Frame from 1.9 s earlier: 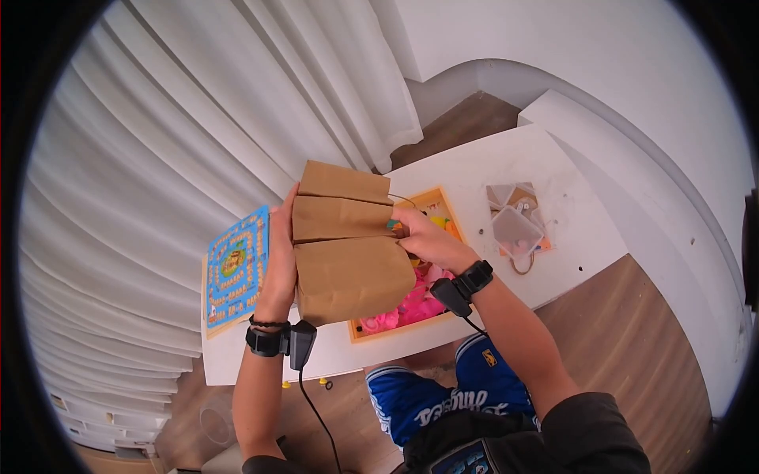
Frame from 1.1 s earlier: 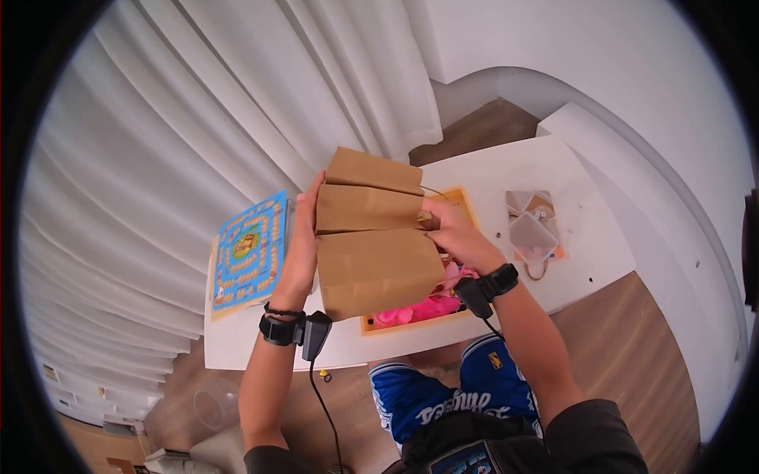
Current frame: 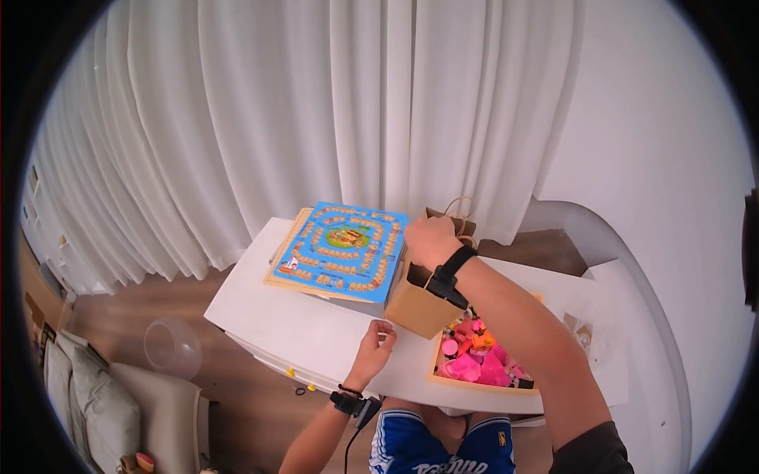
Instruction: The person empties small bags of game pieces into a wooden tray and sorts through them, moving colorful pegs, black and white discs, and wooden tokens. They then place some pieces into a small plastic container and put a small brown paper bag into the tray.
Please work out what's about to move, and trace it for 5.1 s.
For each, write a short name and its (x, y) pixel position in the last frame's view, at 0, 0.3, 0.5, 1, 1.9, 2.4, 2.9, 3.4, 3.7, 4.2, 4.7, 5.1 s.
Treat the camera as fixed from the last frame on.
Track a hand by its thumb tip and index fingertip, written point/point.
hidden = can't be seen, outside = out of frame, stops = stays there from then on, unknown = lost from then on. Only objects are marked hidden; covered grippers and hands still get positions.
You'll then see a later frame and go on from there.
pink toy hairbrush: hidden hidden hidden (493, 353) (493, 353) (493, 353) (504, 343) (503, 334) (504, 339) (522, 340) (522, 340) (515, 344)
orange toy carrot: hidden hidden hidden (501, 312) (501, 312) (501, 312) (501, 312) (510, 311) (508, 317) (511, 323) (524, 330) (548, 320)
left hand: (393, 336)/(390, 330) (393, 339)/(390, 335) (405, 346)/(402, 344) (437, 356)/(430, 345) (440, 347)/(436, 339) (503, 364)/(516, 329) (500, 360)/(518, 329) (482, 352)/(505, 322) (482, 351)/(496, 330) (484, 324)/(498, 302) (487, 334)/(502, 316) (492, 361)/(512, 328)
right hand: (418, 248)/(418, 245) (411, 255)/(409, 254) (403, 253)/(402, 249) (541, 294)/(542, 289) (551, 332)/(552, 335) (557, 304)/(556, 307) (548, 310)/(547, 312) stops

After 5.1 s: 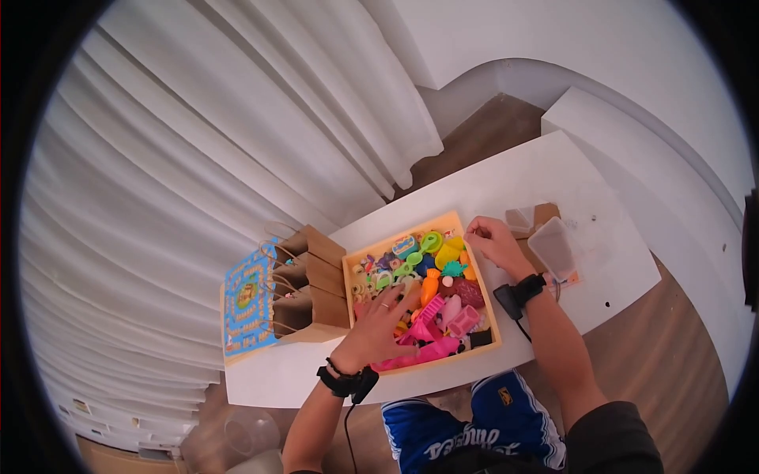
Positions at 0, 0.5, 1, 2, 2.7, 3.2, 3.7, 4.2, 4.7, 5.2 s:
small pink toy scoop: hidden (402, 337) (402, 337) (402, 337) (403, 338) (403, 340) (349, 304) hidden hidden hidden
left hand: (415, 341)/(418, 293) (390, 304)/(387, 274) (377, 320)/(378, 304) (381, 319)/(380, 306) (397, 339)/(403, 323) (396, 335)/(397, 326) (342, 308)/(337, 299) (301, 308)/(296, 299) (384, 362)/(385, 350) (380, 357)/(377, 346)

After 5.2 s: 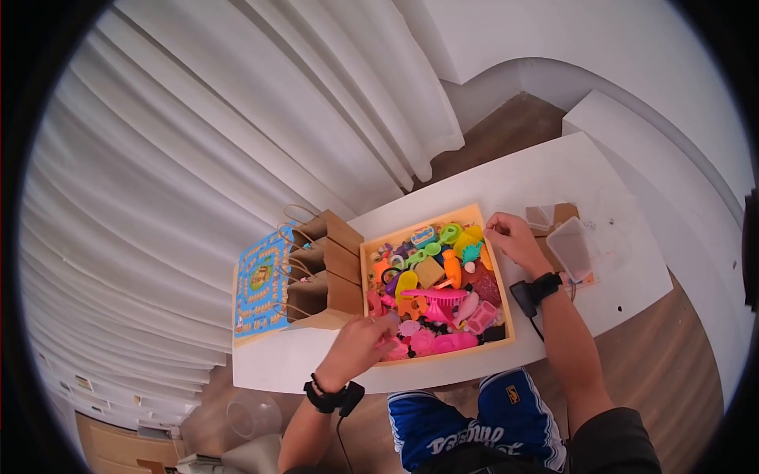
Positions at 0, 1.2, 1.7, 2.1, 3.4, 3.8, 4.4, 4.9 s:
small round pink toy: hidden (389, 349) (391, 347) (308, 286) hidden hidden hidden hidden
small bright pink toy: (375, 301) (375, 301) (375, 301) (375, 301) (375, 301) (375, 296) (374, 287) (296, 305)
left hand: (393, 345)/(390, 334) (384, 349)/(388, 342) (385, 352)/(387, 341) (308, 293)/(306, 276) (369, 328)/(368, 330) stops
right hand: (487, 233)/(490, 235) (487, 234)/(490, 234) (487, 233)/(490, 234) (486, 233)/(490, 234) (447, 261)/(448, 259) (389, 312)/(371, 292) (380, 291)/(373, 279) (309, 286)/(303, 277)

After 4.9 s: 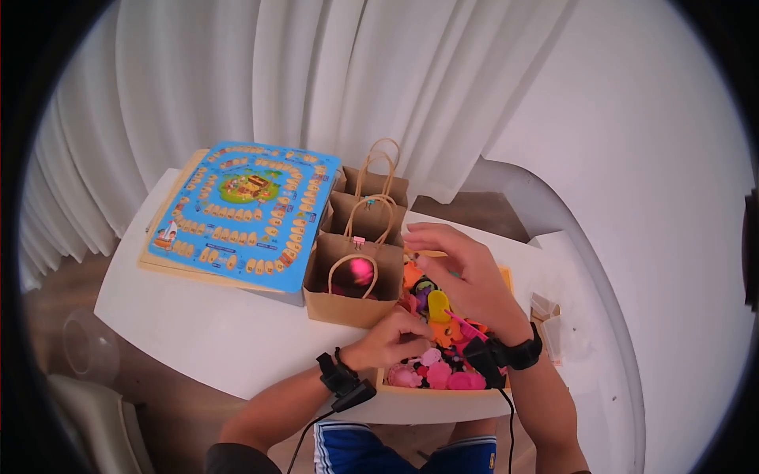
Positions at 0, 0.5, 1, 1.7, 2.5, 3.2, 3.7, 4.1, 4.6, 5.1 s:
light pink toy piece: (431, 357) (431, 357) hidden hidden hidden hidden hidden (457, 294) hidden hidden
right hand: (424, 260)/(412, 242) (436, 366)/(428, 350) (439, 349)/(440, 330) (429, 353)/(427, 333) (423, 340)/(429, 321) (397, 350)/(401, 334) (401, 347)/(403, 331) (457, 298)/(452, 284) (457, 322)/(453, 311) (444, 380)/(433, 368)

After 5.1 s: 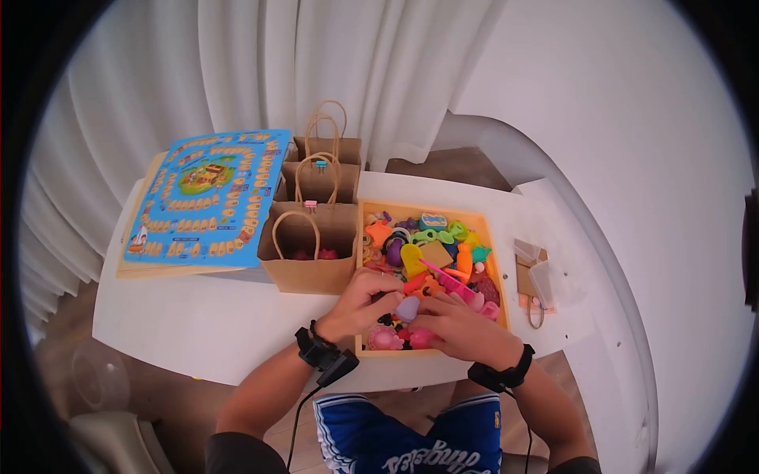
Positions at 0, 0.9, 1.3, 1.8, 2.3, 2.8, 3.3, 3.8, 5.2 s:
pink toy hairbrush: (453, 284) (453, 284) (453, 284) (453, 284) (453, 284) (453, 284) hidden hidden (417, 207)
pink shell-shaped toy: (383, 339) (383, 339) (383, 339) (383, 339) (388, 339) (393, 329) (426, 275) (297, 254) hidden
right hand: (427, 339)/(413, 327) (416, 294)/(405, 276) (393, 345)/(383, 329) (398, 346)/(395, 335) (396, 342)/(384, 327) (399, 342)/(386, 314) (423, 292)/(424, 273) (393, 238)/(390, 213) (464, 195)/(458, 187)

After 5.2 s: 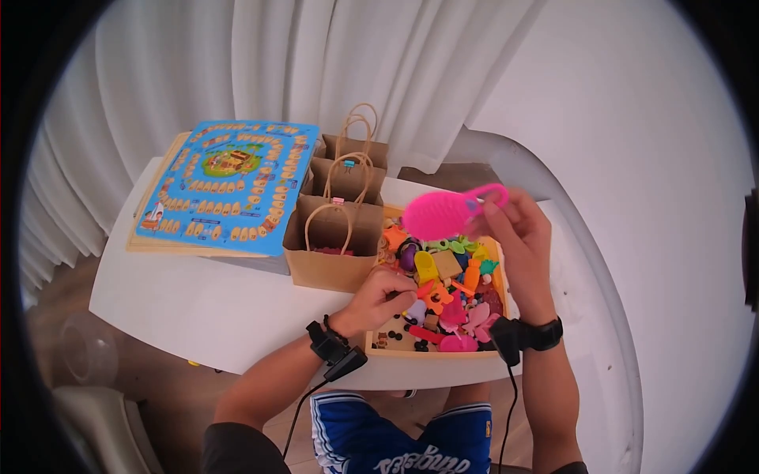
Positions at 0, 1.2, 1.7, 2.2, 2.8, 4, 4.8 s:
pink toy hairbrush: (444, 214) (333, 243) (333, 243) (333, 243) (333, 243) hidden hidden
pink toy cup: (453, 313) (466, 277) (353, 240) hidden hidden hidden hidden
long pink plastic toy: (458, 344) (458, 344) (458, 344) (458, 344) (458, 344) (460, 344) (374, 215)
left hand: (413, 299)/(403, 302) (412, 298)/(402, 303) (412, 295)/(399, 302) (415, 300)/(404, 305) (417, 308)/(407, 308) (462, 348)/(472, 336) (377, 212)/(383, 205)
right hand: (489, 207)/(484, 200) (479, 283)/(476, 279) (426, 211)/(416, 209) (529, 277)/(522, 275) (519, 260)/(515, 256) (516, 263)/(513, 262) (515, 264)/(511, 261)

